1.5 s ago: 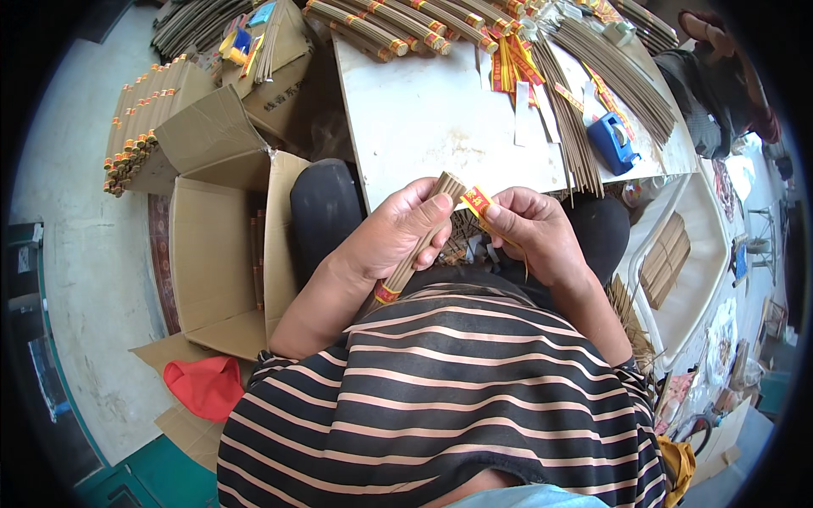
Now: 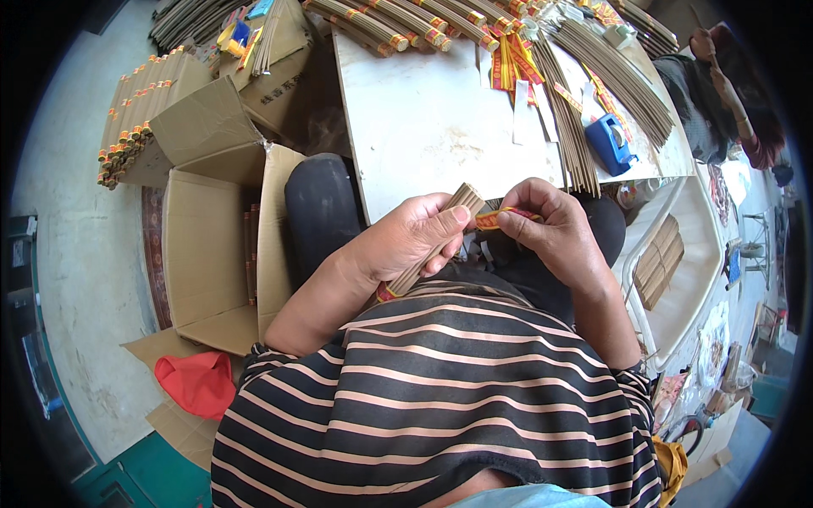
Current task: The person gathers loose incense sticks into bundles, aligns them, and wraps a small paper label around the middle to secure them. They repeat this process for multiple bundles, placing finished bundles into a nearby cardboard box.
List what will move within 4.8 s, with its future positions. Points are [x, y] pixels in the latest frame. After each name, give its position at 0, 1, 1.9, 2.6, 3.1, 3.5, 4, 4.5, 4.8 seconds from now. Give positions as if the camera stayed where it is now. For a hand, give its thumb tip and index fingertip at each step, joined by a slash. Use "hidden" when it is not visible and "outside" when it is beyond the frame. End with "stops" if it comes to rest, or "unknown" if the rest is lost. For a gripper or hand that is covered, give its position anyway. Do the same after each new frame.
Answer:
bundle of brown incense sticks: [412, 272] [411, 273] [415, 275] [423, 273] [476, 210] [484, 212] [496, 227] [473, 286] [465, 289]
red and yellow paper label: [498, 218] [471, 200] [472, 199] [476, 205] [491, 208] [492, 213] [502, 231] [507, 260] [503, 268]
left hand: [464, 205]/[472, 222] [464, 203]/[473, 214] [465, 199]/[478, 221] [466, 197]/[477, 225] [492, 215]/[484, 195] [496, 219]/[472, 171] [498, 231]/[469, 190] [505, 250]/[514, 215] [500, 247]/[513, 222]
right hand: [500, 218]/[505, 215] [478, 208]/[482, 211] [475, 209]/[472, 221] [473, 216]/[481, 222] [491, 224]/[491, 226] [493, 229]/[481, 219] [499, 250]/[490, 224] [510, 261]/[499, 252] [515, 264]/[500, 257]

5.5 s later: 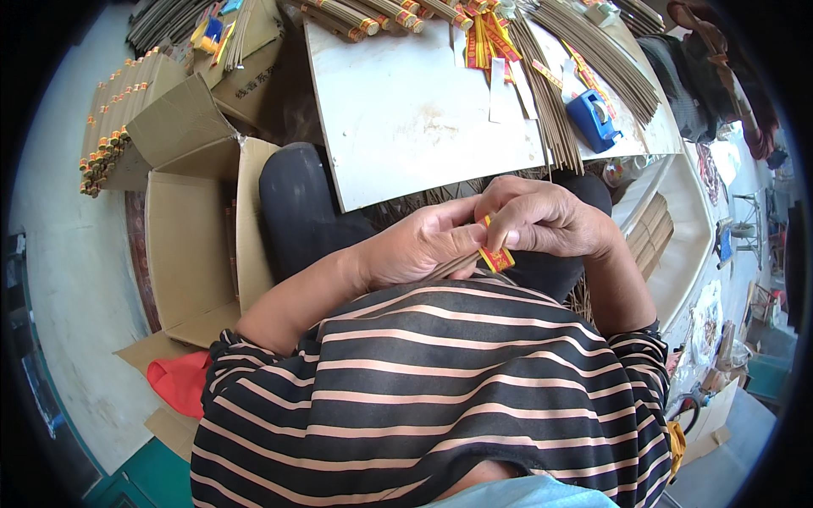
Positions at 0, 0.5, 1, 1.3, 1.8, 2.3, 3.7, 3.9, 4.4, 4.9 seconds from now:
bundle of brown incense sticks: [450, 267] [416, 265] [417, 253] [413, 250] [419, 254] [466, 207] [470, 209] [448, 213] [393, 237] [383, 251]
red and yellow paper label: [497, 257] [465, 193] [460, 199] [459, 207] [463, 208] [469, 211] [473, 210] [466, 197] [440, 174] [437, 172]
left hand: [484, 218]/[506, 215] [457, 196]/[463, 202] [446, 189]/[468, 200] [443, 186]/[469, 212] [457, 209]/[461, 228] [474, 209]/[469, 231] [475, 206]/[467, 232] [471, 193]/[462, 217] [460, 189]/[454, 190] [451, 196]/[450, 188]
right hand: [510, 246]/[489, 242] [465, 213]/[470, 227] [461, 214]/[469, 222] [458, 220]/[461, 191] [458, 233]/[472, 204] [567, 140]/[563, 132] [605, 143]/[602, 146] [622, 152]/[616, 152] [488, 199]/[487, 203] [446, 191]/[453, 185]

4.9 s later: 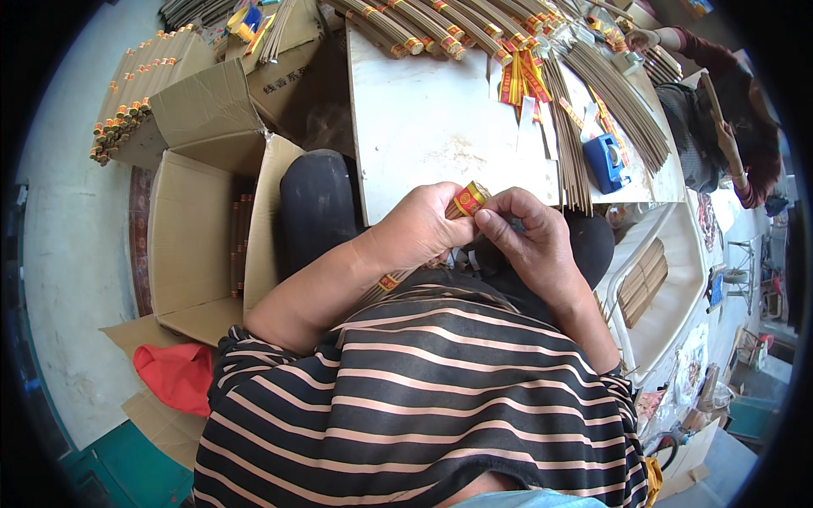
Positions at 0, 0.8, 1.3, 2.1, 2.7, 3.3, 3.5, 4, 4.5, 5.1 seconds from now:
bundle of brown incense sticks: [406, 269] [407, 267] [410, 264] [349, 110] [566, 89] [496, 68] [473, 73] [449, 152] [462, 128] [479, 151]
red and yellow paper label: [467, 201] [470, 202] [471, 209] hidden [383, 141] [469, 151] [482, 186] [519, 312] [518, 275] [533, 322]
left hand: [480, 225]/[477, 217] [481, 228]/[479, 221] [458, 177]/[475, 227] unknown
right hand: [479, 220]/[484, 215] [476, 214]/[493, 220] [472, 223]/[486, 209] [457, 266]/[440, 239] [553, 59]/[553, 56] [448, 86]/[462, 92] [432, 118]/[451, 120] [423, 193]/[445, 200] [426, 175]/[444, 173] [430, 167]/[445, 166]

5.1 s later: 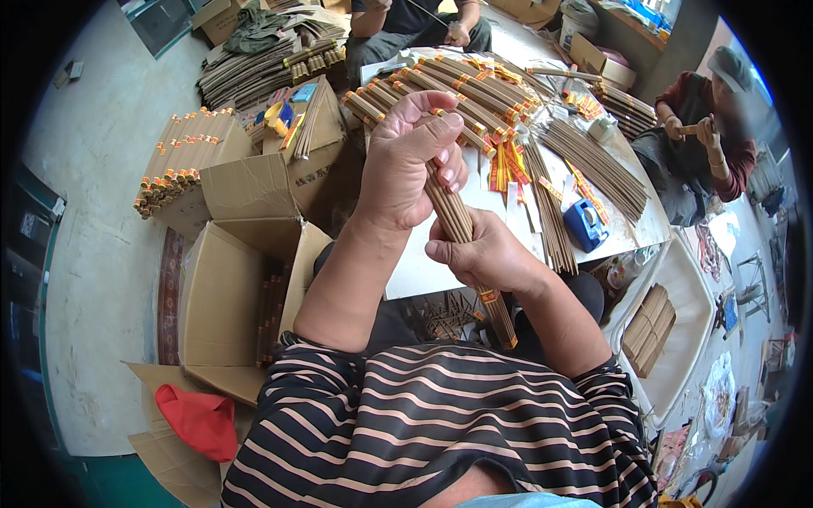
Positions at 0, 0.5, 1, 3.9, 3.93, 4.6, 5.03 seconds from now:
bundle of brown incense sticks: [457, 226] [473, 187] [458, 186] [427, 343] [427, 341] [408, 304] [398, 316]
red and yellow paper label: [512, 207] [512, 207] [512, 207] [512, 207] [512, 207] [515, 215] [505, 237]
left hand: [456, 117]/[447, 105] [532, 107]/[534, 75] [509, 119]/[512, 94] [485, 322]/[482, 320] [485, 320]/[480, 318] [452, 277]/[445, 275] [448, 278]/[439, 278]
right hand: [428, 242]/[439, 242] [424, 198]/[432, 180] [417, 200]/[420, 193] [472, 270]/[472, 281] [470, 269]/[471, 279] [510, 192]/[518, 197] [505, 266]/[511, 257]

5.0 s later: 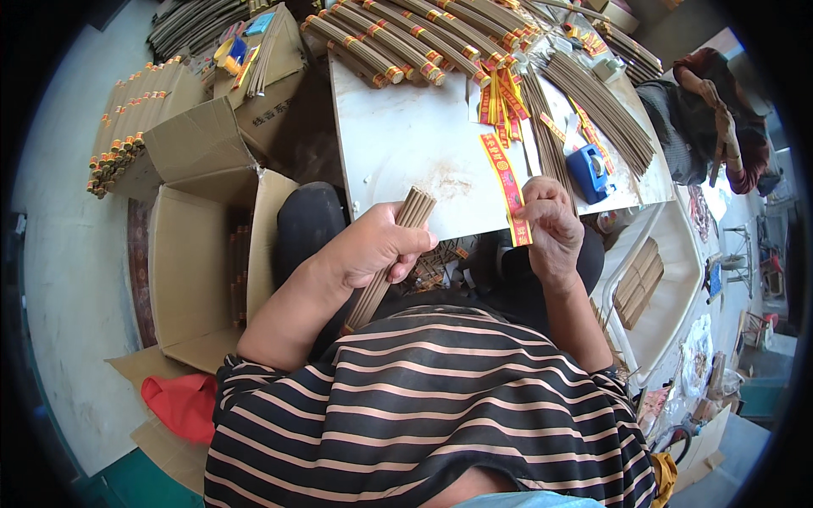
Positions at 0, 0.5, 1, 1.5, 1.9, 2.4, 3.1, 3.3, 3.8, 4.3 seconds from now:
bundle of brown incense sticks: [376, 290] [369, 308] [378, 318] [391, 328] [402, 327] [408, 326] [425, 319] [465, 258] [478, 250] [494, 270]
red and yellow paper label: [506, 188] [466, 282] [453, 291] [470, 265] [479, 267] [488, 260] [494, 263] [491, 269] [494, 261] [506, 284]
left hand: [435, 240]/[424, 238] [433, 249]/[432, 241] [447, 263]/[440, 257] [472, 274]/[465, 256] [481, 276]/[474, 260] [464, 239]/[477, 267] [471, 240]/[478, 273] [473, 244]/[475, 268] [487, 262]/[464, 223] [504, 274]/[473, 221]
right hand: [505, 224]/[515, 215] [481, 306]/[483, 303] [504, 255]/[488, 234] [471, 255]/[470, 263] [474, 253]/[476, 268] [478, 256]/[482, 272] [482, 261]/[492, 269] [483, 247]/[504, 246] [490, 267]/[484, 262] [502, 292]/[489, 277]

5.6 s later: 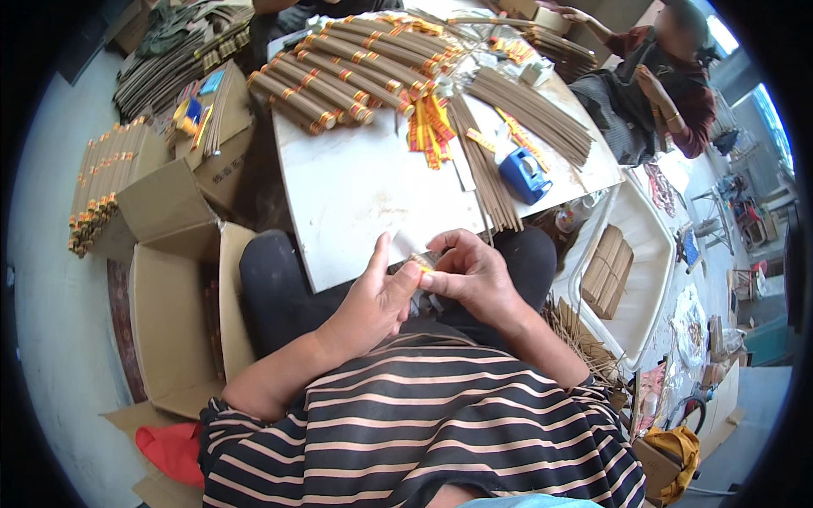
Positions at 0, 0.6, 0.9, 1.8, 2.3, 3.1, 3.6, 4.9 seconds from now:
bundle of brown incense sticks: [417, 267] [420, 264] [428, 272] [412, 328] [407, 328] [407, 266] [381, 313] [384, 315]
red and yellow paper label: [420, 264] [425, 260] [431, 269] [440, 302] [444, 309] [413, 259] [410, 263] [419, 266]
left hand: [414, 265]/[388, 240] [421, 271]/[383, 235] [429, 274]/[397, 240] [429, 290]/[432, 267] [424, 276]/[456, 284] [413, 267]/[407, 251] [400, 254]/[414, 263] [419, 264]/[428, 278]
right hand: [421, 278]/[434, 257] [427, 276]/[422, 274] [433, 286]/[420, 274] [441, 301]/[430, 294] [446, 318]/[435, 307] [417, 271]/[423, 281] [418, 273]/[422, 278] [420, 285]/[430, 264]

